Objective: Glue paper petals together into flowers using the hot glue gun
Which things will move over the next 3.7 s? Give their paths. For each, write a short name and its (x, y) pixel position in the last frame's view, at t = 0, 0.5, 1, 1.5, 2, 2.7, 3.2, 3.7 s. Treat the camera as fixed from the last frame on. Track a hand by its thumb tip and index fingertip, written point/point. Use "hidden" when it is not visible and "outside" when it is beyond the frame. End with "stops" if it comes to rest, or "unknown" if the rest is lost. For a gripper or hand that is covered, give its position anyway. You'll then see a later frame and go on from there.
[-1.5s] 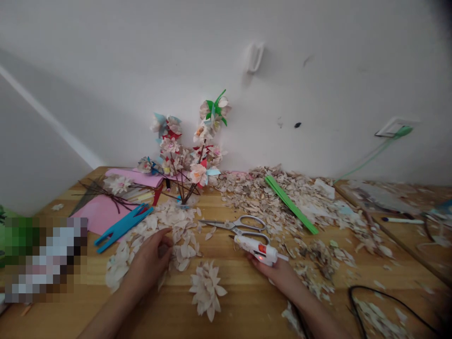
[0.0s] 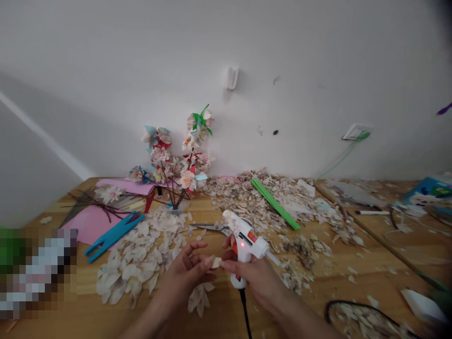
white hot glue gun: (244, 241) (245, 242) (250, 254) (248, 252) (248, 253) (249, 251) (249, 253) (240, 248)
cream paper petal: (216, 263) (214, 257) (199, 243) (199, 242) (198, 242) (198, 242) (198, 243) (191, 236)
left hand: (214, 259)/(205, 246) (210, 252)/(198, 241) (198, 239)/(184, 230) (197, 240)/(182, 231) (197, 239)/(182, 232) (197, 239)/(182, 232) (199, 241)/(182, 233) (189, 233)/(174, 229)
right hand: (221, 263)/(226, 247) (223, 259)/(226, 246) (238, 265)/(242, 270) (236, 260)/(237, 265) (235, 263)/(235, 266) (237, 261)/(239, 268) (236, 264)/(238, 268) (234, 259)/(231, 251)

